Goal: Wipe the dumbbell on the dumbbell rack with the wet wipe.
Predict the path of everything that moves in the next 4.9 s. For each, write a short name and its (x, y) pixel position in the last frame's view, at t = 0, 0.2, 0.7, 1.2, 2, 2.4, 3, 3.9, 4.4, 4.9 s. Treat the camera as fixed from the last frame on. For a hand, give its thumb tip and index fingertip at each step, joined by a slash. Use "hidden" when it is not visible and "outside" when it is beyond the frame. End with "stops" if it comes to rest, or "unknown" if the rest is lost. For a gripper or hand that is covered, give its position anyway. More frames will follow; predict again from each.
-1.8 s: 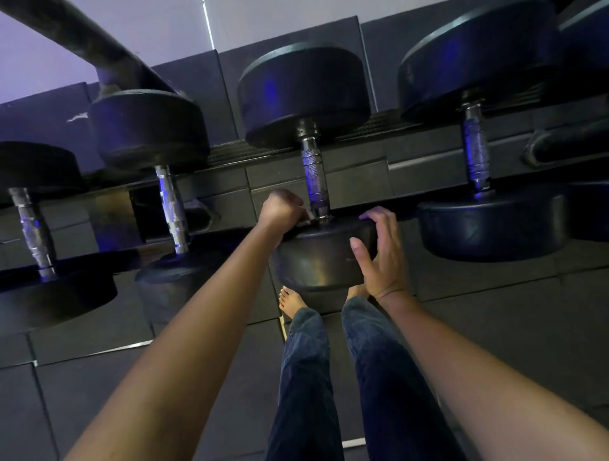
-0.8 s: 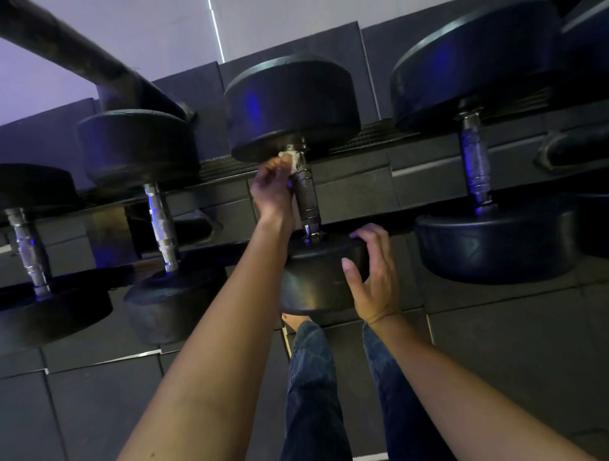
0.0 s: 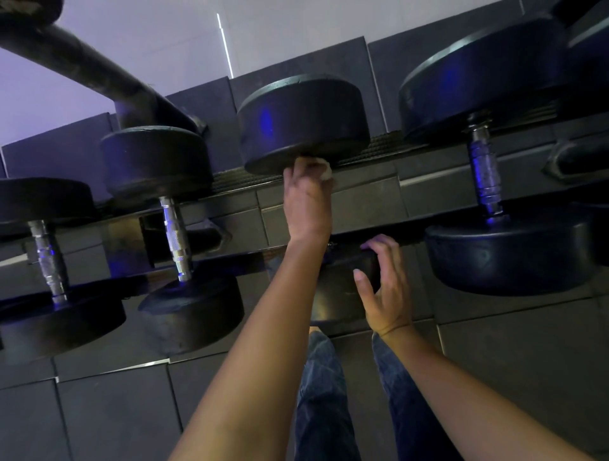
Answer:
small white wet wipe: (324, 170) (311, 169) (299, 187) (322, 225) (323, 209) (324, 202) (314, 214) (330, 201) (303, 196) (310, 176)
left hand: (324, 182)/(321, 172) (321, 169)/(311, 172) (301, 189)/(301, 188) (329, 223)/(319, 223) (331, 221)/(326, 216) (322, 205)/(325, 192) (316, 213)/(308, 208) (286, 183)/(326, 192) (302, 182)/(306, 189) (328, 207)/(329, 203)

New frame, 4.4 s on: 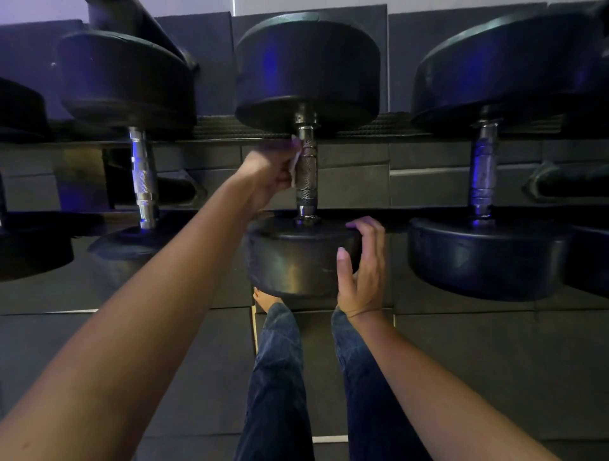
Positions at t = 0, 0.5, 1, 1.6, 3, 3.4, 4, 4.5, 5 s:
small white wet wipe: (295, 160) (307, 139) (311, 162) (315, 188) (326, 200) (453, 236) (551, 207) (488, 216) hidden
left hand: (296, 145)/(300, 153) (320, 177)/(321, 173) (320, 191)/(318, 185) (313, 183)/(316, 185) (332, 198)/(321, 192) (463, 231)/(448, 219) (544, 207)/(554, 201) (484, 221)/(477, 224) (492, 215)/(472, 209)
right hand: (342, 239)/(345, 228) (344, 239)/(345, 227) (343, 243)/(345, 228) (344, 238)/(345, 227) (371, 249)/(368, 242) (541, 283)/(499, 302) outside/(592, 245) (570, 242)/(538, 218) (594, 220)/(537, 216)

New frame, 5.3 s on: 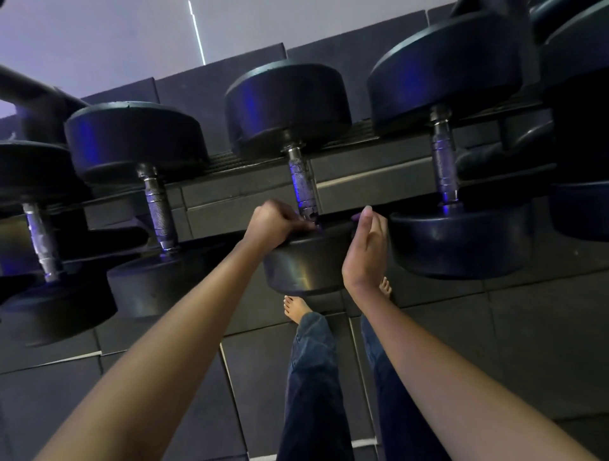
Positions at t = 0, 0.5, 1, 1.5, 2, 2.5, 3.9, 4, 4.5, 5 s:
small white wet wipe: hidden hidden (284, 194) (282, 158) (286, 155) (291, 153) (317, 191) (317, 190) (313, 188) (312, 191)
left hand: (316, 227)/(299, 229) (299, 226)/(301, 224) (285, 197)/(287, 197) (286, 164)/(283, 158) (303, 165)/(308, 154) (293, 154)/(290, 155) (311, 190)/(310, 185) (319, 206)/(311, 205) (305, 187)/(312, 181) (310, 194)/(306, 192)

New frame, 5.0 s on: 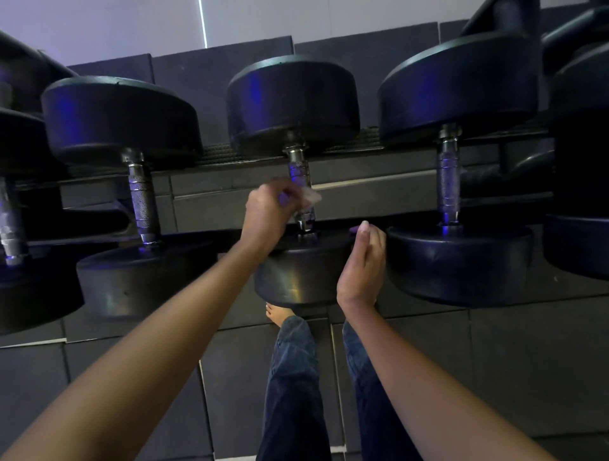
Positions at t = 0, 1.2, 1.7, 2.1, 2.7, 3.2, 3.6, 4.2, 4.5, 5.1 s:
small white wet wipe: (310, 197) (291, 191) (317, 219) (315, 208) (310, 197) (300, 195) (293, 197) (340, 223) (423, 231) (466, 218)
left hand: (308, 200)/(304, 198) (296, 173)/(292, 170) (316, 216)/(314, 206) (317, 200)/(311, 198) (303, 193)/(316, 186) (298, 202)/(295, 196) (296, 207)/(289, 201) (337, 218)/(332, 212) (421, 223)/(418, 220) (458, 221)/(454, 221)
right hand: (369, 228)/(348, 231) (370, 228)/(347, 231) (372, 228)/(349, 232) (371, 228)/(348, 230) (371, 228)/(348, 231) (371, 229)/(349, 231) (370, 228)/(350, 231) (409, 265)/(392, 268) (494, 263)/(474, 265) (514, 237)/(491, 229)

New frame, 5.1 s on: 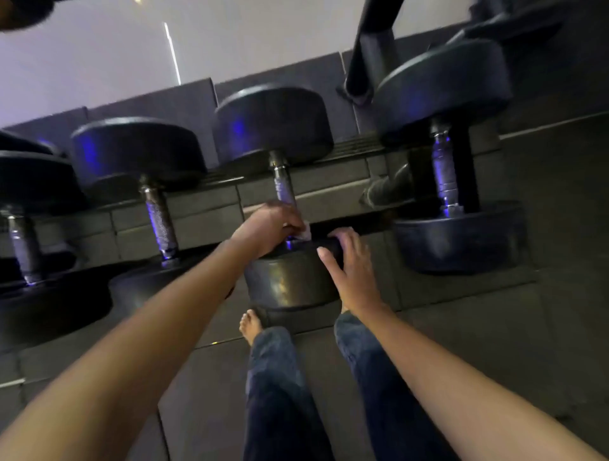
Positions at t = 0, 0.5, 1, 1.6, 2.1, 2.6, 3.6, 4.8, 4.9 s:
small white wet wipe: (303, 231) (303, 235) (288, 234) (275, 208) (263, 185) (269, 173) (284, 169) (295, 195) (298, 214)
left hand: (293, 235)/(296, 235) (301, 230)/(305, 228) (292, 235)/(282, 238) (275, 237)/(281, 225) (253, 195)/(256, 180) (276, 182)/(272, 173) (278, 176)/(277, 169) (289, 198)/(296, 197) (293, 221)/(298, 215)
right hand: (317, 246)/(327, 238) (331, 236)/(326, 236) (337, 226)/(327, 234) (337, 226)/(326, 236) (341, 225)/(328, 235) stops

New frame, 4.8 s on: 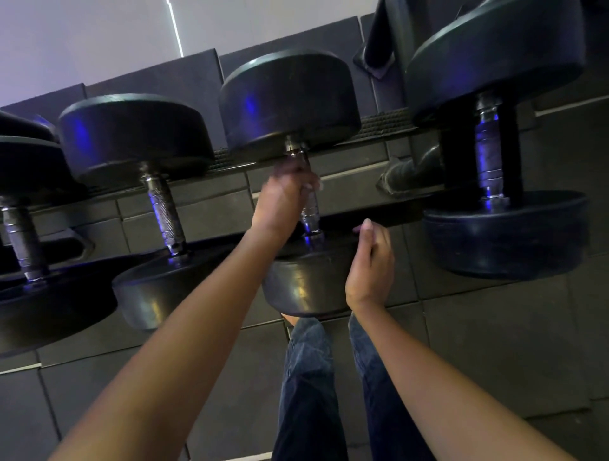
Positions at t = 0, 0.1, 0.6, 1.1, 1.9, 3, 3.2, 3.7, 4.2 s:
small white wet wipe: (314, 185) (318, 208) (311, 188) (290, 181) (297, 197) (306, 198) (308, 199) (297, 201) (291, 173)
left hand: (308, 190)/(316, 188) (313, 215)/(317, 208) (302, 191)/(313, 183) (292, 173)/(291, 172) (299, 196)/(305, 202) (308, 223)/(321, 217) (303, 195)/(315, 180) (301, 191)/(296, 190) (290, 175)/(300, 178)

